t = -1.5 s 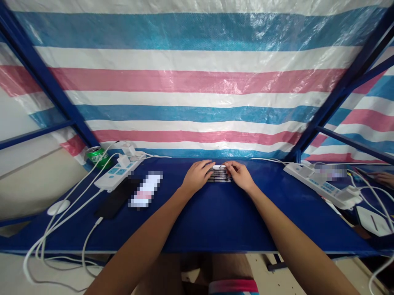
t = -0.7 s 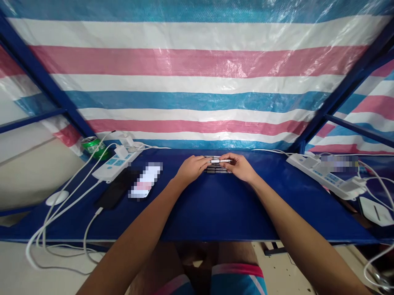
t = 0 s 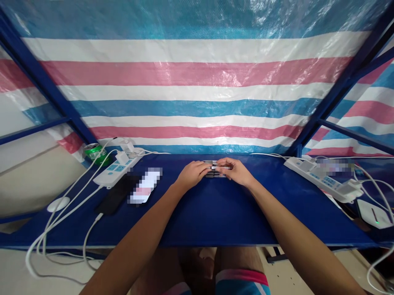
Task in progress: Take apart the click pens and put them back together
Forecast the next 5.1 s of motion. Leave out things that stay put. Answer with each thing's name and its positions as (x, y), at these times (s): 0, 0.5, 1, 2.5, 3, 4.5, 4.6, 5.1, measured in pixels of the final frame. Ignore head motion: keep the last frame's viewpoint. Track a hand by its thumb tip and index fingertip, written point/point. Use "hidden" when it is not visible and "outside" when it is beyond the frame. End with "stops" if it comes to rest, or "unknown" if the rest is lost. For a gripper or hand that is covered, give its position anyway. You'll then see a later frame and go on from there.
white click pen (barrel): (220, 168) (221, 168) (221, 168) hidden (251, 170) stops
white click pen (barrel): (213, 162) (213, 162) (213, 162) (213, 162) (216, 161) (218, 168) (219, 168) (222, 167)
left hand: (209, 170)/(213, 167) (210, 171)/(213, 170) (208, 171)/(212, 169) (199, 166)/(202, 159) (203, 166)/(207, 157) (210, 166)/(213, 169) (210, 166)/(212, 174) (209, 168)/(210, 176)
right hand: (217, 169)/(217, 167) (218, 171)/(218, 167) (220, 170)/(218, 167) (235, 162)/(228, 159) (230, 162)/(226, 157) (219, 169)/(218, 167) stops

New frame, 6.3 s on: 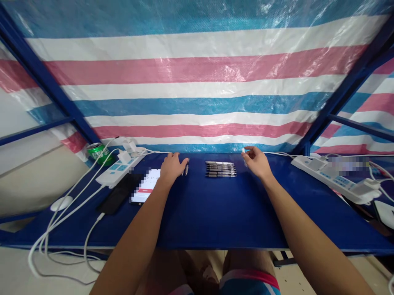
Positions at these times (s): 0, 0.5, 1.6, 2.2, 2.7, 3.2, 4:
white click pen (barrel): (246, 152) (260, 159) hidden hidden (258, 167) stops
left hand: (188, 159)/(181, 155) (195, 158)/(194, 154) (213, 170)/(211, 157) (213, 163)/(210, 150) (217, 170)/(217, 157) (214, 169)/(217, 163) (212, 166)/(216, 166)
right hand: (243, 153)/(244, 149) (258, 160)/(257, 157) (238, 162)/(233, 160) (233, 164)/(231, 161) (229, 166)/(225, 164) (227, 164)/(224, 165) (225, 166)/(224, 164)

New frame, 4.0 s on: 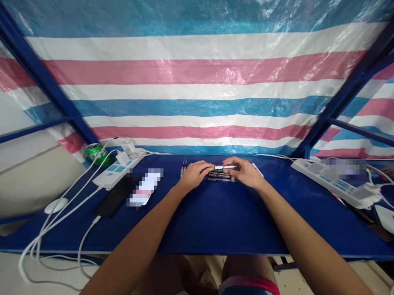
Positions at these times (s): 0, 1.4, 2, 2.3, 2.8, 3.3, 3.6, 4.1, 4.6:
white click pen (barrel): (223, 167) (235, 155) (233, 158) (237, 156) (252, 157) (261, 168) (260, 169) (263, 171) (263, 171)
grey pen grip with refill: hidden (204, 157) (189, 164) (189, 167) stops
left hand: (212, 168)/(216, 168) (203, 163)/(203, 153) (194, 165)/(184, 153) (192, 164)/(180, 154) (197, 162)/(193, 154) (215, 176)/(216, 169) (216, 177)/(218, 172) (214, 175)/(214, 167) (211, 171)/(214, 163)
right hand: (225, 169)/(224, 167) (233, 158)/(234, 154) (233, 160)/(233, 155) (237, 158)/(237, 153) (252, 159)/(252, 155) (260, 166)/(261, 167) (260, 167)/(261, 169) (235, 167)/(231, 165) (229, 163)/(229, 162)

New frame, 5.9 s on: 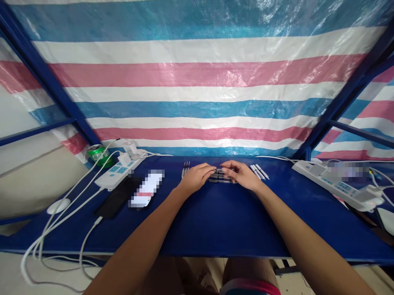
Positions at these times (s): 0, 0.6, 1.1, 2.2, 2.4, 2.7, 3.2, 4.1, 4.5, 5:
black click pen (clear barrel): (223, 170) (226, 167) (234, 161) (254, 159) (248, 164) hidden hidden hidden hidden hidden
left hand: (213, 172)/(218, 170) (208, 170)/(212, 168) (200, 168)/(196, 154) (203, 167)/(203, 161) (216, 179)/(217, 173) (219, 185)/(218, 182) (218, 183)/(220, 176) (212, 170)/(217, 169) stops
right hand: (224, 172)/(222, 170) (227, 167)/(227, 165) (232, 162)/(231, 158) (251, 160)/(251, 158) (246, 166)/(245, 164) (242, 166)/(241, 164) (232, 171)/(230, 172) (227, 170)/(227, 170) stops

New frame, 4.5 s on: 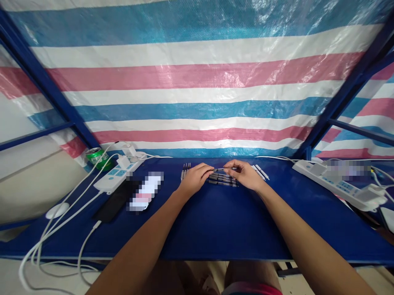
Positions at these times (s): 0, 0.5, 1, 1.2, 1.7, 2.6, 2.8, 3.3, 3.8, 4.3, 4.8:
black click pen (clear barrel): (225, 170) (225, 169) (235, 165) (238, 162) (243, 162) (248, 165) (248, 165) hidden hidden hidden hidden
black click pen (clear barrel): (223, 175) (223, 175) (223, 175) (223, 175) (223, 175) (223, 175) (223, 175) (222, 174) (222, 171) (222, 172) (230, 167)
black pen grip with refill: hidden hidden (209, 168) (206, 166) (194, 167) stops
left hand: (212, 172)/(216, 170) (212, 172)/(217, 171) (206, 170)/(208, 167) (203, 169)/(204, 167) (198, 169)/(192, 170) (218, 186)/(219, 184) (216, 184)/(216, 184) (214, 175)/(215, 174) (213, 174)/(216, 173) (214, 175)/(217, 174) (210, 172)/(213, 169)
right hand: (225, 170)/(225, 171) (225, 172)/(225, 171) (230, 166)/(233, 164) (234, 163)/(235, 160) (239, 163)/(240, 158) (244, 168)/(245, 162) (246, 169)/(246, 163) (229, 168)/(227, 171) (224, 173)/(223, 173) (222, 175)/(222, 173) (229, 169)/(228, 167)

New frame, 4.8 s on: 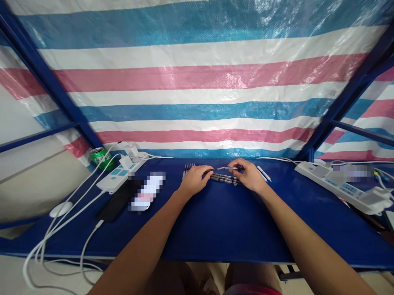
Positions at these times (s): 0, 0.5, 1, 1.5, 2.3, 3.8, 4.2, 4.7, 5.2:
black click pen (clear barrel): (232, 168) (248, 162) (249, 166) hidden hidden (241, 165) (241, 165) hidden hidden
black click pen (clear barrel): (224, 177) (224, 177) (224, 177) (224, 177) (219, 166) (222, 156) (221, 160) (228, 155) (234, 156)
black pen grip with refill: (212, 171) (200, 166) (200, 166) (200, 166) (200, 166) (200, 166) (200, 166) hidden hidden
black pen grip with refill: hidden hidden hidden hidden hidden hidden hidden (213, 171) (202, 166)
left hand: (212, 173)/(214, 170) (202, 169)/(201, 165) (217, 179)/(219, 176) (216, 181)/(220, 173) (214, 169)/(217, 165) (218, 176)/(222, 174) (218, 179)/(221, 177) (212, 174)/(214, 172) (205, 171)/(206, 156)
right hand: (230, 170)/(229, 168) (243, 162)/(244, 157) (246, 168)/(246, 163) (232, 178)/(231, 178) (226, 167)/(226, 173) (227, 176)/(226, 175) (227, 177)/(226, 176) (233, 171)/(233, 168) (237, 165)/(239, 163)

